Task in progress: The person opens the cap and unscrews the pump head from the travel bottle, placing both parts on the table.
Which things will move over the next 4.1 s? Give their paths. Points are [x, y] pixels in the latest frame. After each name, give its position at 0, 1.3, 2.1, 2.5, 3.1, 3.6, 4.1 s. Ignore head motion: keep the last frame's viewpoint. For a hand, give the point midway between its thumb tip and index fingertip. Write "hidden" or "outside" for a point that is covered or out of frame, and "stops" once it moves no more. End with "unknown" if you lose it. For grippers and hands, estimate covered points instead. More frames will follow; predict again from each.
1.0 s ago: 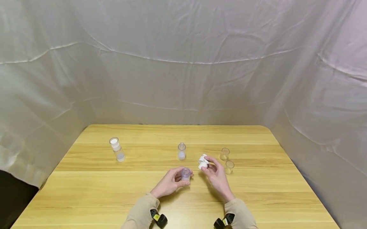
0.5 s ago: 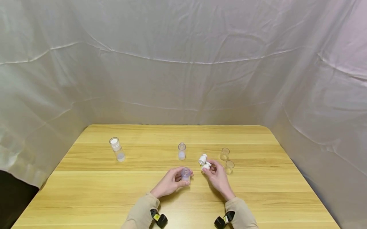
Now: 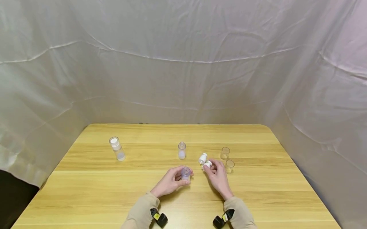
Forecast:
clear plastic bottle body: [186, 174] [186, 174] [183, 166] [182, 161] stops
left hand: [193, 177] [192, 176] [188, 167] [186, 162] [185, 160] [185, 160] [181, 158]

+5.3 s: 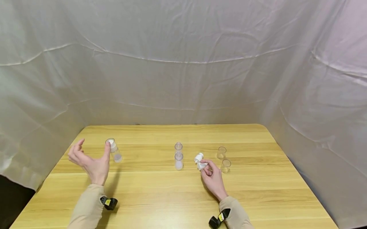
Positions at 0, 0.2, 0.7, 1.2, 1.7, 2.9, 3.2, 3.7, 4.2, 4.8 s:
clear plastic bottle body: [116, 155] [116, 155] [116, 155] [116, 155] [117, 156] [119, 158] [125, 159] [140, 164] [154, 171] [171, 180]
clear plastic cap: [111, 142] [111, 142] [111, 142] [111, 142] [110, 142] [112, 144] [118, 145] [134, 149] [150, 157] [169, 164]
white pump head: [112, 146] [112, 146] [112, 146] [112, 146] [111, 145] [114, 147] [119, 148] [135, 153] [152, 160] [169, 168]
left hand: [98, 140] [95, 142] [98, 147] [104, 150] [114, 149] [122, 150] [129, 151] [144, 158] [159, 166] [176, 176]

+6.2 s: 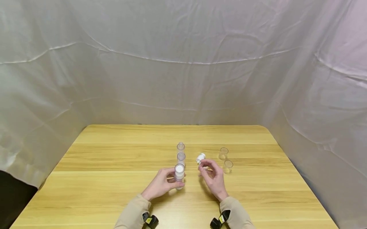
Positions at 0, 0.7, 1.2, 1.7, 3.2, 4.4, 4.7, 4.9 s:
clear plastic cap: [179, 169] [180, 169] [180, 170] [180, 169] [183, 165] [205, 160] [212, 161] [218, 162]
right hand: [202, 165] [177, 171] [175, 174] [177, 174] [180, 168] [203, 162] [209, 162] [215, 163]

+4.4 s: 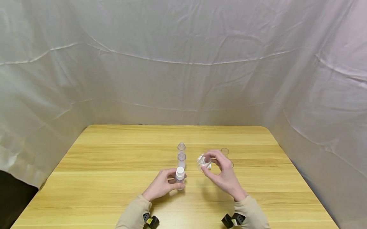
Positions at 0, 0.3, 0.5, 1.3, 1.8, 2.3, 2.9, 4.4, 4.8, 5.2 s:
clear plastic cap: [206, 161] [213, 161] [219, 163] [231, 171] [234, 175] [234, 178] stops
right hand: [204, 163] [210, 163] [215, 163] [229, 172] [232, 175] [232, 178] [233, 178] [181, 169] [177, 170] [178, 174]

